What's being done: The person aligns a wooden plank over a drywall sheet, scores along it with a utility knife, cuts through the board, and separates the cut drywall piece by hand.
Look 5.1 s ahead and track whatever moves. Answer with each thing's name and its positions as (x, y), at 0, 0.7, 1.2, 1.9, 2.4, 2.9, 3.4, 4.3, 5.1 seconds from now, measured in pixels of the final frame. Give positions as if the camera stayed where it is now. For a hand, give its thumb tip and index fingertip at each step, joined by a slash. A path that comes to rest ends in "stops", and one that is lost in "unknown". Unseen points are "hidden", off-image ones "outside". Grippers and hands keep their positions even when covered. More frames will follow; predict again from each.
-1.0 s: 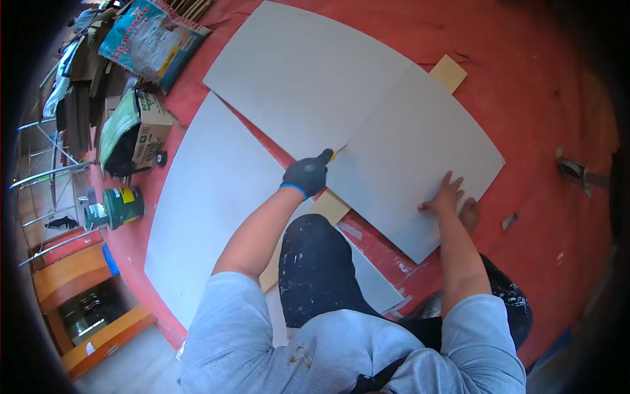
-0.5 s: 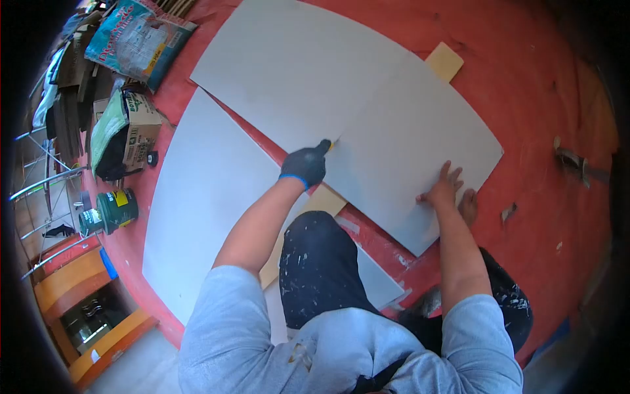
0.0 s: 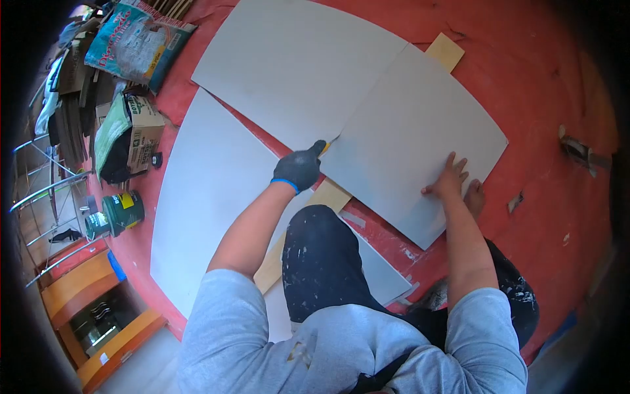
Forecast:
yellow utility knife: (326, 148) (327, 149) (323, 154) (319, 159) (319, 159) (319, 159) (321, 160) (317, 164) (315, 168)
left hand: (316, 163)/(320, 145) (317, 166)/(321, 148) (316, 169)/(320, 151) (305, 175)/(313, 157) (307, 176)/(316, 156) (310, 174)/(315, 156) (313, 176)/(317, 154) (308, 184)/(313, 163) (301, 188)/(309, 165)
right hand: (428, 191)/(455, 150) (422, 195)/(455, 160) (425, 194)/(455, 158) (423, 195)/(457, 159) (423, 193)/(459, 167) (423, 194)/(458, 166) unknown

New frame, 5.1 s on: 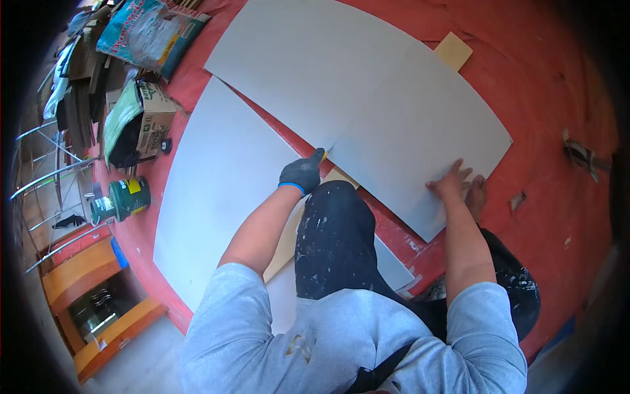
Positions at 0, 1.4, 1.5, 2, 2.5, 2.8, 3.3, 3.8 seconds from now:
yellow utility knife: (325, 156) (321, 163) (311, 180) (291, 194) (292, 204) stops
small white drywall piece: (426, 142) (426, 142) (426, 142) (429, 140) (449, 145) (470, 142) (457, 107) (258, 88)
left hand: (312, 173)/(320, 152) (312, 182)/(315, 162) (305, 193)/(304, 175) (296, 202)/(281, 195) (324, 177)/(311, 163) (326, 158)/(311, 147) (359, 206)/(323, 167) (226, 215)/(240, 189)
right hand: (427, 188)/(462, 162) (429, 185)/(465, 157) (429, 186)/(465, 159) (446, 186)/(464, 207) (497, 183)/(491, 187) (534, 149)/(522, 159) (517, 112)/(506, 123) (215, 146)/(246, 144)

